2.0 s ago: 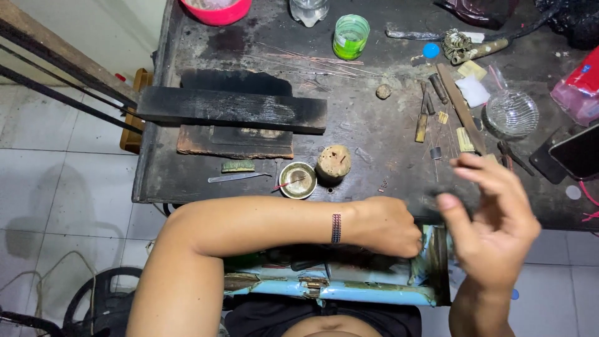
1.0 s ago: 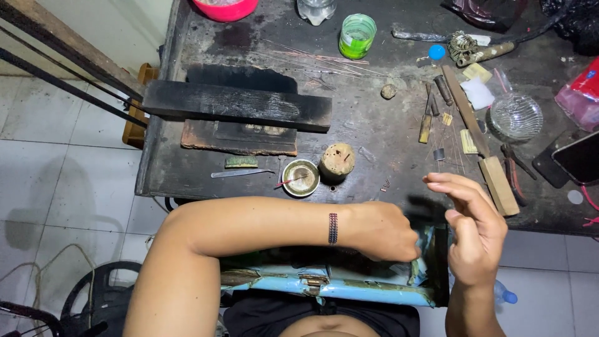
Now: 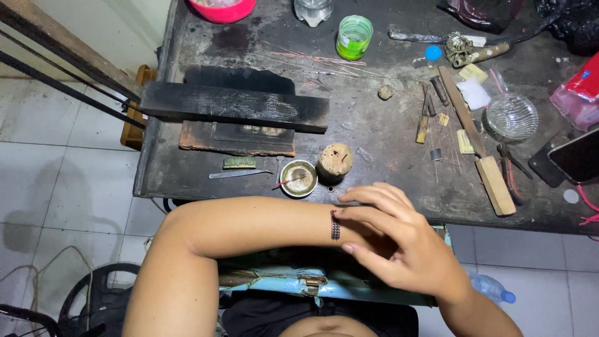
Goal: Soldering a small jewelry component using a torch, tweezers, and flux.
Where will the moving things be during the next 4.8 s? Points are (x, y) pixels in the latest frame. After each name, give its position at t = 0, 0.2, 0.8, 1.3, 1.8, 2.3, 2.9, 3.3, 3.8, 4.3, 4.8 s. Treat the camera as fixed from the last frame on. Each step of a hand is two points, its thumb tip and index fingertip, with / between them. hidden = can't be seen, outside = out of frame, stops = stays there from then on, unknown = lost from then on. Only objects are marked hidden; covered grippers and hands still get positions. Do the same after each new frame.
dark copper beaded bracelet band: (335, 227) (337, 224) (335, 223) (349, 218) (339, 200) (340, 197) (343, 204) (330, 196) (323, 169) (312, 159) (312, 164)
left hand: (402, 263)/(401, 253) (397, 255)/(396, 247) (389, 245)/(391, 244) (379, 246)/(378, 243) (329, 203)/(303, 189) (334, 197)/(319, 188) (329, 200)/(326, 188) (330, 190)/(330, 183) (316, 171)/(315, 169) (304, 163)/(303, 159) (308, 169)/(303, 164)
right hand: (347, 243)/(339, 214) (341, 244)/(338, 209) (340, 240)/(339, 202) (360, 226)/(350, 201) (356, 202)/(347, 192) (358, 200)/(352, 189) (355, 210)/(350, 184) (336, 196)/(347, 190) (408, 155)/(417, 150) (386, 195)/(381, 187) (372, 182)/(367, 182)

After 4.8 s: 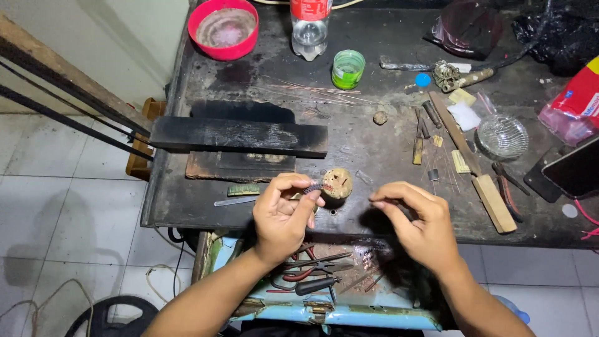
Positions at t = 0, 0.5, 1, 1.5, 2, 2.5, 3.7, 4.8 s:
dark copper beaded bracelet band: (315, 187) (320, 195) (325, 202) (332, 201) (334, 202) (334, 204) (329, 208) (326, 204)
tiny copper clasp piece: (372, 201) (342, 194) (339, 202) (345, 203) (348, 202) hidden (343, 208) (346, 203)
left hand: (312, 192)/(306, 187) (319, 197)/(310, 194) (326, 204)/(317, 201) (324, 202)/(322, 194) (326, 206)/(324, 195) (324, 209)/(318, 199) (330, 210)/(328, 200) (327, 206)/(323, 198)
right hand: (374, 203)/(369, 202) (347, 194)/(345, 193) (340, 205)/(346, 200) (345, 203)/(349, 201) (350, 204)/(354, 201) (346, 207)/(353, 201) (343, 212)/(349, 205) (353, 205)/(350, 199)

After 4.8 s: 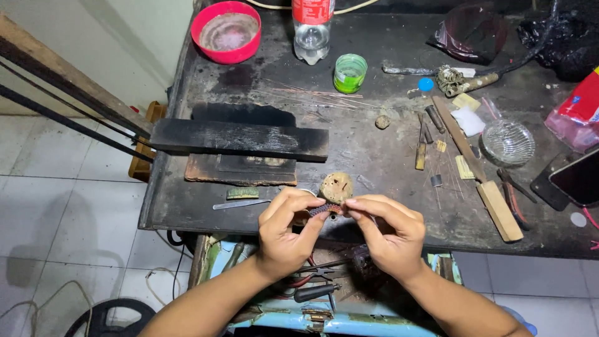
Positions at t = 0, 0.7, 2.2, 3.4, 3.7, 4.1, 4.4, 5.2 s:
dark copper beaded bracelet band: (324, 209) (324, 214) (327, 217) (339, 227) (347, 239) (343, 241) stops
left hand: (325, 211)/(321, 203) (325, 215)/(322, 206) (325, 217)/(325, 209) (323, 231)/(325, 221) (341, 249)/(338, 233) (335, 242)/(335, 229) stops
right hand: (352, 210)/(349, 204) (347, 216)/(347, 212) (347, 216)/(347, 215) (347, 232)/(354, 229) (355, 242)/(360, 238) (349, 247)/(355, 242) stops

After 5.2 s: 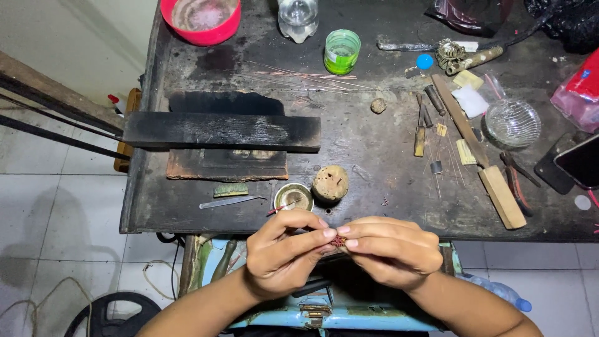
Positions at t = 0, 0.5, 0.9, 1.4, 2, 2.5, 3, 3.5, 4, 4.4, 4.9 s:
dark copper beaded bracelet band: (336, 241) (330, 231) (328, 225) (317, 221) (320, 223) (327, 225) (335, 226) (339, 229) stops
tiny copper clasp piece: hidden (344, 226) (350, 223) (348, 215) (347, 214) (344, 218) (350, 229) hidden hidden hidden hidden
left hand: (330, 242)/(329, 231) (328, 233)/(326, 222) (326, 231)/(328, 220) (313, 219)/(321, 214) (317, 224)/(321, 219) (336, 238)/(331, 223) (331, 230)/(326, 219) (334, 232)/(332, 221) stops
right hand: (345, 247)/(349, 242) (346, 231)/(354, 227) (353, 226)/(358, 229) (349, 219)/(358, 217) (353, 215)/(353, 214) (351, 219)/(354, 215) (352, 232)/(353, 226) (351, 232)/(352, 225) (349, 233)/(350, 230) stops

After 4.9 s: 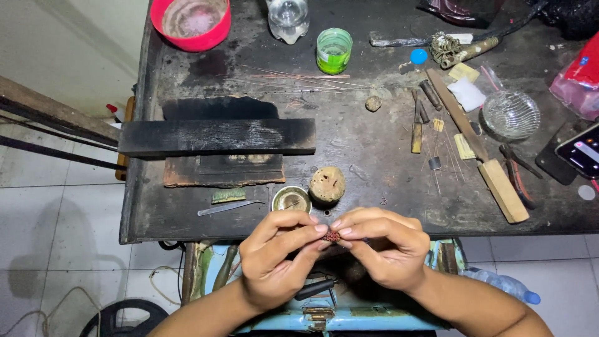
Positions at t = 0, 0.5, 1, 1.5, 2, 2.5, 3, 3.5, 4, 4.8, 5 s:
dark copper beaded bracelet band: (330, 236) (332, 237) (324, 232) (316, 221) (326, 223) (326, 235) (330, 235) (334, 237) (336, 240) stops
tiny copper clasp piece: hidden hidden (347, 220) (383, 186) (370, 183) stops
tiny copper clasp piece: (385, 200) (385, 200) (380, 207) (375, 214) (369, 221) (336, 234) (338, 235) (342, 236) hidden hidden hidden
left hand: (323, 238)/(321, 228) (322, 239)/(322, 228) (320, 233)/(318, 224) (316, 224)/(311, 215) (322, 226)/(320, 217) (320, 235)/(319, 225) (325, 236)/(325, 225) (326, 239)/(325, 228) (327, 242)/(326, 229) (328, 245)/(329, 232) (327, 244)/(330, 233)
right hand: (342, 239)/(344, 235) (341, 239)/(345, 235) (354, 221)/(358, 217) (387, 193)/(384, 188) (377, 217)/(367, 219) (341, 232)/(339, 232) (345, 235)/(340, 235) (347, 238)/(346, 230) (347, 242)/(348, 237) stops

